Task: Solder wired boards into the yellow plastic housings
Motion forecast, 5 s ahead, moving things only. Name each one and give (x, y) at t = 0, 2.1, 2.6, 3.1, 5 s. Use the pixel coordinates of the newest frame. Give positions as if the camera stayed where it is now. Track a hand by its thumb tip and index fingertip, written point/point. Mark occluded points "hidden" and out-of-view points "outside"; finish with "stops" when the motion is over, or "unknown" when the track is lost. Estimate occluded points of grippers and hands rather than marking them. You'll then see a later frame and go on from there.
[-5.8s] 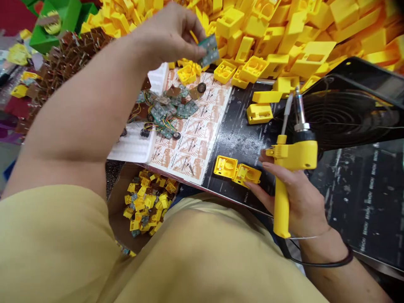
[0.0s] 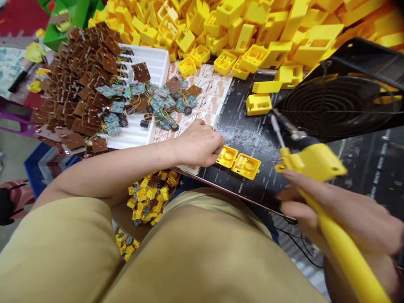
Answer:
left hand: (213, 154)/(210, 158) (227, 148)/(224, 151) (226, 149)/(225, 150) (225, 142)/(223, 143) (225, 160)/(219, 164)
right hand: (282, 197)/(284, 173) (276, 209)/(278, 215) (297, 214)/(301, 203) (273, 193)/(317, 167) unknown

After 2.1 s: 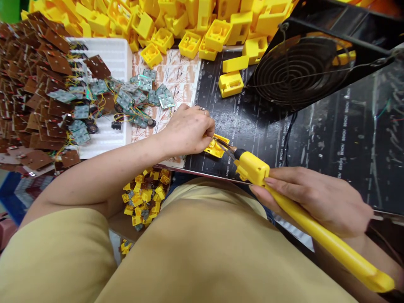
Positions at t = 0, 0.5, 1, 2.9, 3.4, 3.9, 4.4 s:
yellow plastic housing: (231, 84) (231, 84) (231, 84) (231, 84) (231, 84) (220, 108) (208, 106)
left hand: (207, 136)/(206, 139) (207, 137)/(206, 138) (204, 130)/(203, 131) (207, 148)/(202, 153) (227, 111)/(222, 104) (208, 104)/(208, 107) (161, 91)/(166, 92)
right hand: (259, 185)/(261, 190) (278, 185)/(280, 174) (254, 170)/(284, 135) unknown

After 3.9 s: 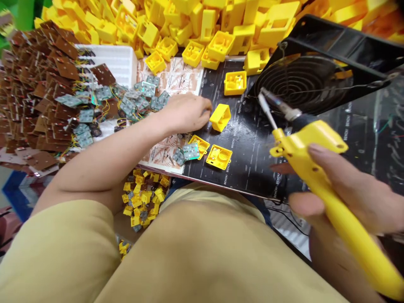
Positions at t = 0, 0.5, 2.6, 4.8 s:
yellow plastic housing: (220, 117) (209, 114) (212, 137) (213, 137)
left hand: (209, 113)/(209, 115) (163, 98)/(168, 99) (199, 129)/(200, 129) (199, 135)/(199, 137)
right hand: (269, 182)/(281, 152) (208, 124)/(209, 112) (391, 164)/(361, 136) (272, 170)/(301, 145)

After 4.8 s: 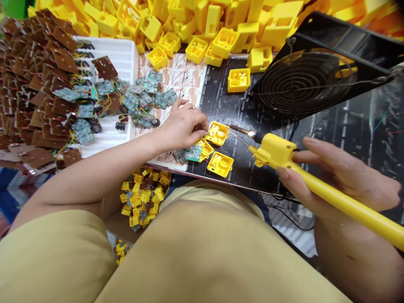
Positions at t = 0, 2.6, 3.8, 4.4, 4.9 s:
left hand: (202, 131)/(202, 133) (209, 133)/(217, 122) (205, 128)/(204, 133) stops
right hand: (277, 165)/(309, 137) (282, 174)/(272, 161) (281, 180)/(286, 152) (253, 179)/(262, 178) (256, 183)/(267, 180)

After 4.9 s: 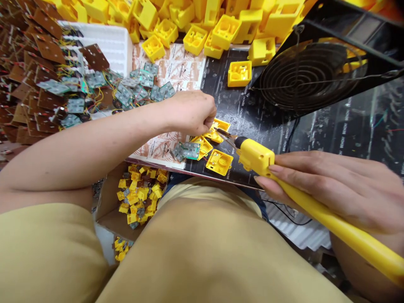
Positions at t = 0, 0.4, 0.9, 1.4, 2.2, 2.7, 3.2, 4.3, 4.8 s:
yellow plastic housing: (240, 73) (240, 73) (240, 73) (240, 73) (243, 72) (191, 142) (189, 133) (224, 140) (225, 151)
yellow plastic housing: hidden hidden hidden hidden hidden hidden hidden (190, 132) (191, 148)
left hand: (205, 127)/(205, 128) (201, 126)/(202, 129) (221, 156)/(232, 139) unknown
right hand: (257, 182)/(269, 180) (270, 163)/(292, 129) (272, 147)/(266, 143) (230, 123)/(220, 117) (278, 150)/(284, 142) (248, 138)/(234, 132) (253, 172)/(245, 168) (217, 162)/(226, 141) (226, 164)/(225, 151)

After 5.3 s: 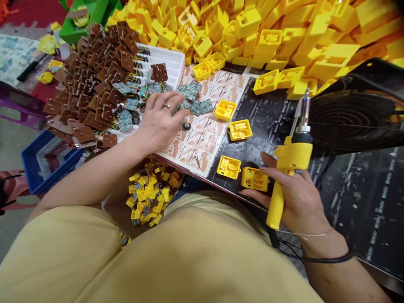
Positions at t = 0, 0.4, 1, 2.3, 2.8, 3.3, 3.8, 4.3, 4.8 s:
yellow plastic housing: (254, 178) (245, 177) (244, 176) (245, 174) hidden hidden hidden hidden (248, 174)
green wired circuit board: hidden (177, 100) (201, 137) hidden hidden hidden (204, 121) (190, 150) (198, 149)
left hand: (181, 127)/(191, 122) (196, 73)/(189, 83) (196, 134)/(203, 122) unknown
right hand: (247, 185)/(256, 171) (230, 182)/(235, 165) (229, 176)/(233, 164) (228, 175)/(234, 160) (229, 172)/(234, 156) (230, 173)/(235, 159) (230, 171)/(234, 155) (230, 172)/(236, 156) (228, 173)/(237, 157)

